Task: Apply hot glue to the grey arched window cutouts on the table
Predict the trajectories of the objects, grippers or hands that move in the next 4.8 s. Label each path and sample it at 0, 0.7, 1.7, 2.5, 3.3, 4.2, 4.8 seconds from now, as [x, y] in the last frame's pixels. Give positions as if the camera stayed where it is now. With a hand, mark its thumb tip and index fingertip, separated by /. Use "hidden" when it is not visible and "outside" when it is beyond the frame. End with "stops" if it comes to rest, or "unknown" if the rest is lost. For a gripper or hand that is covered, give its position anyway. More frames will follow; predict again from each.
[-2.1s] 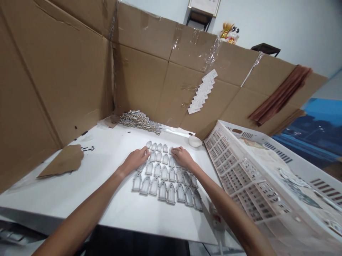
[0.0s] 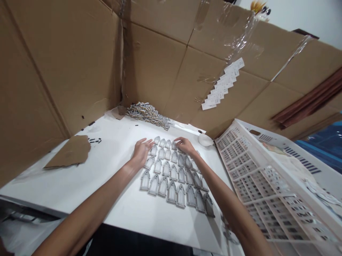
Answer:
left hand: [150, 145]/[146, 137] [151, 142]/[149, 137] [154, 140]/[154, 140] [168, 141]/[164, 147] [150, 138]/[149, 140] [148, 146]/[141, 138] [152, 141]/[151, 139]
right hand: [177, 145]/[174, 142] [176, 145]/[173, 142] [174, 145]/[173, 143] [162, 136]/[164, 137] [170, 139]/[170, 141] [169, 140]/[169, 143] [168, 138]/[170, 141]

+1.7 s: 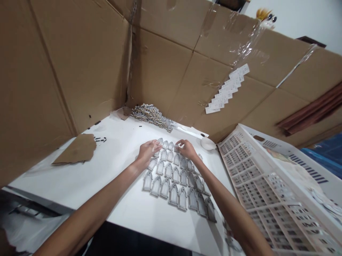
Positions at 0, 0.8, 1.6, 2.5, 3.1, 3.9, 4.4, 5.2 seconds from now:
left hand: [158, 141]/[158, 141] [172, 143]/[167, 148] [154, 139]/[153, 140] [152, 147]/[145, 138] [156, 142]/[154, 140] [168, 145]/[166, 154] [152, 138]/[154, 145] [157, 139]/[157, 147]
right hand: [177, 147]/[176, 145] [166, 137]/[168, 139] [173, 140]/[173, 143] [172, 142]/[172, 145] [172, 140]/[173, 142] [166, 141]/[167, 144] stops

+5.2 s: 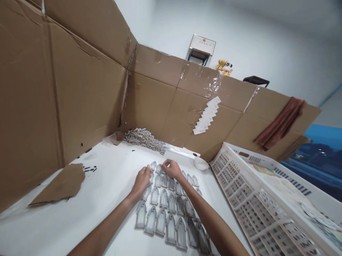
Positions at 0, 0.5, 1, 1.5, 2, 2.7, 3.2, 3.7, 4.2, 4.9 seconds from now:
left hand: [152, 163]/[152, 172] [151, 163]/[152, 172] [142, 161]/[145, 169] [142, 161]/[145, 169] [143, 161]/[145, 169] stops
right hand: [160, 164]/[162, 166] [157, 158]/[158, 162] [164, 164]/[164, 165] [164, 162]/[164, 165] [156, 161]/[156, 164] [155, 163]/[156, 165] [157, 169]/[154, 168] [162, 169]/[159, 166] [161, 171]/[159, 171] [161, 172]/[159, 170]

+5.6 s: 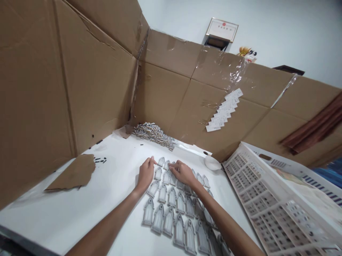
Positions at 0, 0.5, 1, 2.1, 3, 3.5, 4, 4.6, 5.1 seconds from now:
left hand: [153, 157]/[155, 165] [153, 157]/[155, 165] [154, 157]/[156, 166] [158, 159]/[159, 155] [237, 197]/[229, 182] [241, 191]/[228, 173] [241, 193]/[229, 172] [234, 187]/[226, 171] [237, 189]/[229, 173]
right hand: [171, 167]/[168, 165] [170, 167]/[168, 164] [170, 169]/[167, 166] [215, 160]/[210, 160] [204, 184]/[203, 179] [211, 172]/[209, 172] [211, 169]/[210, 173] [212, 172]/[208, 170] [212, 172]/[209, 173]

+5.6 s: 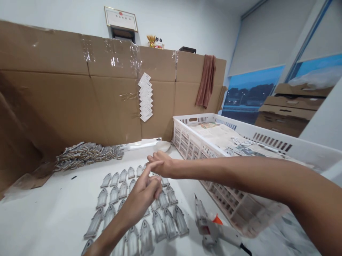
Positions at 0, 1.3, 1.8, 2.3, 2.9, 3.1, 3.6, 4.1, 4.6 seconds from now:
small translucent white window panes: hidden hidden hidden hidden [133, 180] [128, 188] [111, 196] [96, 203] [130, 226]
left hand: [161, 175]/[160, 162] [158, 174]/[160, 162] [161, 177]/[163, 163] [156, 171]/[154, 157] [137, 181]/[136, 172] [132, 185]/[132, 177] [93, 182]/[96, 180] [96, 190]/[101, 186] [132, 197]/[141, 213]
right hand: [153, 166]/[153, 168] [155, 169]/[154, 168] [154, 166]/[155, 168] [159, 167]/[155, 167] [139, 177]/[136, 178] [137, 182]/[133, 183] [146, 162]/[146, 163] [144, 178]/[145, 180] [135, 212]/[139, 214]

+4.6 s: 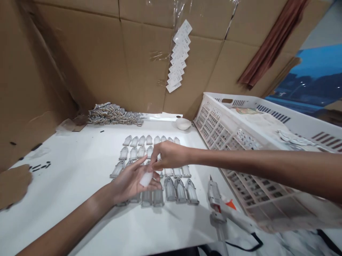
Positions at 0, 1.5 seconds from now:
left hand: [150, 157]/[157, 172] [185, 105]/[182, 109]
right hand: [151, 169]/[155, 172] [199, 107]/[197, 106]

